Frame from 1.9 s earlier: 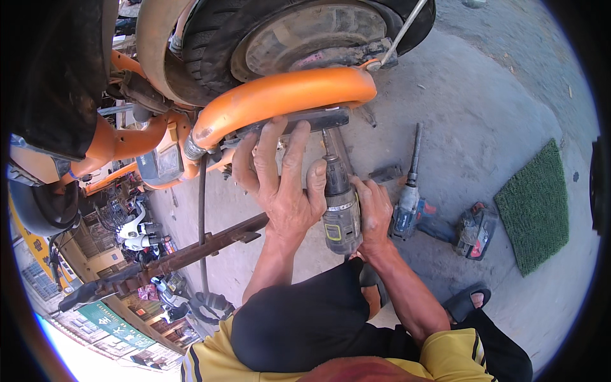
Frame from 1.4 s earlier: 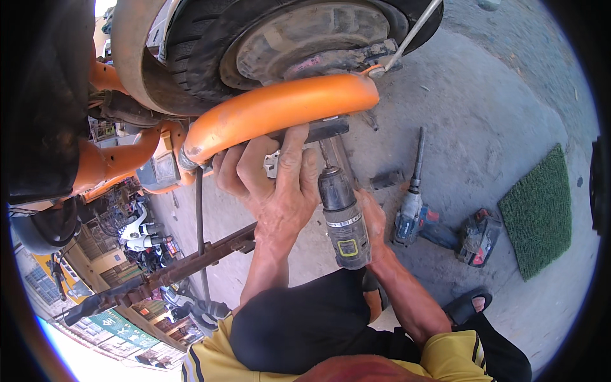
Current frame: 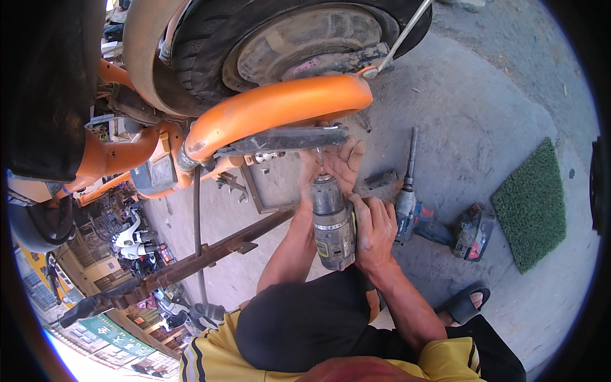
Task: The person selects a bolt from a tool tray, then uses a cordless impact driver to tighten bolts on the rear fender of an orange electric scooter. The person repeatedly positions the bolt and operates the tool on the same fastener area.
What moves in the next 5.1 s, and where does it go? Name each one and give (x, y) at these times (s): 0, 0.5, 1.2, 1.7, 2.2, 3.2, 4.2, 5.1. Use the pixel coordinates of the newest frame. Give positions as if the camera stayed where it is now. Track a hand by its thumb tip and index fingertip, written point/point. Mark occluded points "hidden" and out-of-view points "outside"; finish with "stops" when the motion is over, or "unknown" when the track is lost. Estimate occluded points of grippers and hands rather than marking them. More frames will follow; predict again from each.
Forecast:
grey and green cordless drill: (333, 225) (332, 225) (323, 216) (328, 220) (337, 216) (341, 214) (345, 213) (354, 208)
left hand: (294, 151)/(327, 125) (309, 150)/(320, 113) (307, 142)/(328, 120) (312, 148)/(329, 123) (308, 142)/(334, 124) (305, 139)/(340, 136) (304, 138)/(341, 134) (293, 149)/(315, 139)
right hand: (357, 216)/(354, 192) (344, 220)/(349, 192) (346, 210)/(348, 185) (348, 208)/(348, 184) (356, 203)/(354, 179) (330, 218)/(347, 193) (333, 215)/(349, 193) (337, 218)/(351, 186)

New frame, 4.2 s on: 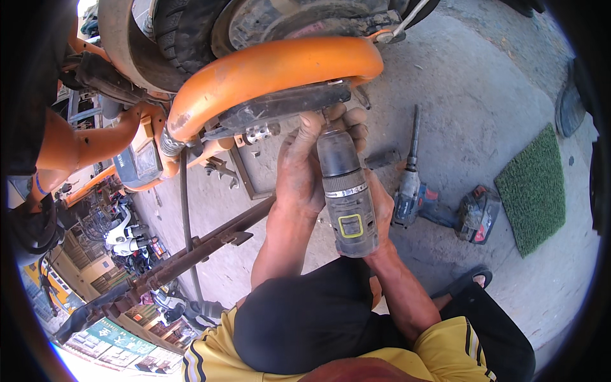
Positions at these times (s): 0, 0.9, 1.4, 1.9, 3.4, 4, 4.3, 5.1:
left hand: (303, 112)/(342, 109) (290, 126)/(312, 115) (296, 138)/(221, 128) (299, 127)/(212, 120) (318, 111)/(225, 108) (322, 109)/(224, 105) (322, 109)/(224, 105) (307, 116)/(219, 112)
right hand: (334, 198)/(351, 174) (338, 202)/(352, 167) (339, 198)/(350, 172) (337, 193)/(349, 170) (334, 194)/(349, 172) (332, 196)/(349, 171) (330, 197)/(348, 168) (348, 194)/(360, 165)

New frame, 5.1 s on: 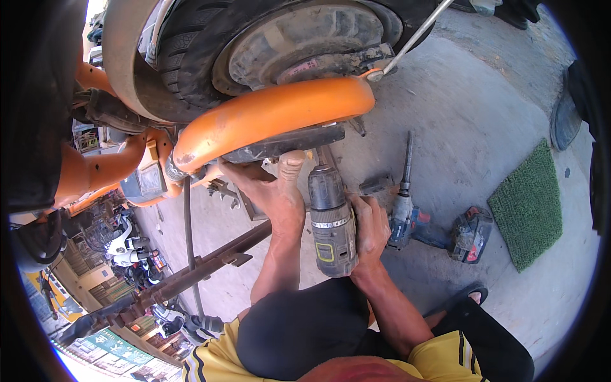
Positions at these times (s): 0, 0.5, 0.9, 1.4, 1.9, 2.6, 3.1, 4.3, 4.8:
grey and green cordless drill: (331, 223) (340, 217) (342, 230) (348, 229) (350, 225) (349, 217) (343, 220) (338, 227) (339, 229)
left hand: (300, 150)/(220, 141) (283, 163)/(218, 143) (285, 165)/(219, 146) (286, 168)/(215, 145) (306, 144)/(226, 142) (306, 144)/(238, 137) (307, 144)/(236, 137) (306, 160)/(218, 143) (291, 170)/(219, 142)
right hand: (341, 219)/(352, 192) (355, 200)/(357, 177) (322, 222)/(338, 200) (306, 235)/(331, 209) (306, 228)/(324, 209) (329, 216)/(340, 201) (318, 219)/(340, 196) (328, 220)/(340, 198) (325, 219)/(341, 196)

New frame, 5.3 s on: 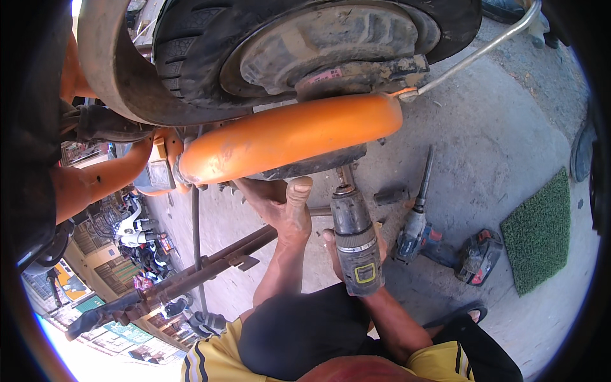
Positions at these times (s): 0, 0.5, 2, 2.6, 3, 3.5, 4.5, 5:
grey and green cordless drill: (356, 244) (353, 243) (390, 205) (488, 215) (492, 215) (457, 207) (445, 204) (444, 202)
small metal bolt: hidden hidden hidden hidden hidden (405, 183) (377, 198) (368, 195)
left hand: (307, 185)/(231, 150) (304, 187)/(230, 146) (282, 159)/(331, 136) (353, 166)/(357, 157) (407, 178)/(409, 171) (401, 189)/(403, 182) (358, 191)/(380, 199) (354, 190)/(369, 199)
right hand: (326, 233)/(344, 217) (334, 232)/(353, 218) (367, 228)/(380, 214) (454, 218)/(465, 208) (462, 221)/(471, 217) (441, 225)/(460, 219) (433, 224)/(459, 210) (432, 224)/(460, 207)

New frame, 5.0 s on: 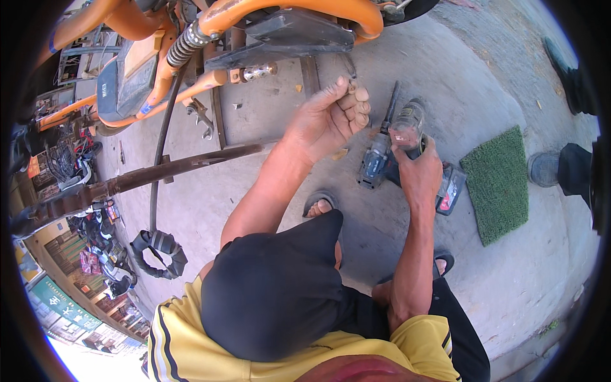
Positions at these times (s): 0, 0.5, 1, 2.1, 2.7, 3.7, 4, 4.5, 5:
grey and green cordless drill: (410, 129) (411, 131) (408, 133) (404, 134) (394, 160) (379, 166) (359, 160) (351, 151) (360, 156)
small metal bolt: (351, 86) (306, 132) hidden (286, 148) (290, 113) (295, 104) (309, 95) (334, 81) (358, 68)
left hand: (340, 81)/(352, 89) (300, 131)/(305, 127) (282, 168)/(279, 162) (279, 147)/(287, 142) (274, 116)/(289, 117) (280, 94)/(295, 95) (295, 87)/(305, 88) (325, 66)/(332, 67) (350, 64)/(362, 72)
right hand: (399, 147)/(424, 138) (399, 148)/(422, 136) (397, 148)/(424, 136) (396, 150)/(423, 136) (348, 181)/(360, 169) (340, 188)/(355, 171) (343, 182)/(351, 159) (344, 171)/(357, 141) (349, 165)/(374, 141)

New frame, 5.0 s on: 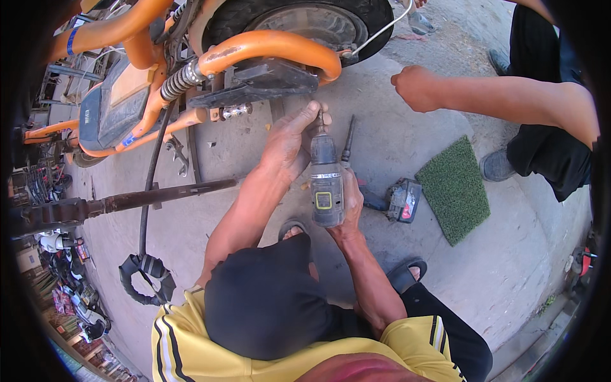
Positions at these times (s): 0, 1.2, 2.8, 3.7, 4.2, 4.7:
grey and green cordless drill: (326, 181) (293, 164) (289, 162) (290, 170) (302, 185) (302, 174)
small metal bolt: (320, 107) (299, 95) hidden hidden hidden hidden
left hand: (313, 104)/(323, 110) (292, 93)/(303, 97) (285, 106)/(265, 74) (292, 109)/(266, 77) (289, 124)/(282, 121) (298, 97)/(303, 99)
right hand: (317, 190)/(336, 167) (287, 176)/(308, 144) (294, 162)/(304, 137) (285, 162)/(295, 144) (419, 97)/(420, 98) (402, 104)/(402, 106)

